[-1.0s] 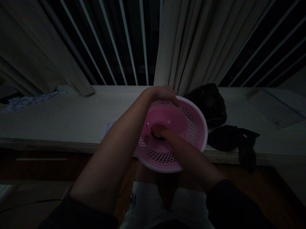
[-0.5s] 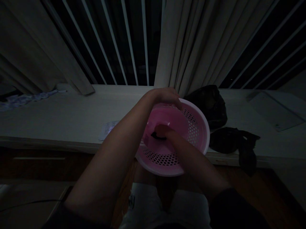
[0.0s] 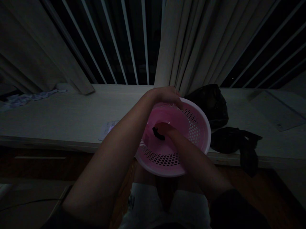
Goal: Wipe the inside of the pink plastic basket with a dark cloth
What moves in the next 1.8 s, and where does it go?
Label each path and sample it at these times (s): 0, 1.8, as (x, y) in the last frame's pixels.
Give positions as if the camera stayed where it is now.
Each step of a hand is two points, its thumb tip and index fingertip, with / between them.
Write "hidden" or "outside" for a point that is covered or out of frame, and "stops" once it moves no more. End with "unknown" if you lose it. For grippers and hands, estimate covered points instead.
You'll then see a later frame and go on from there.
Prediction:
right hand: (155, 134)/(157, 131) (159, 127)/(158, 125)

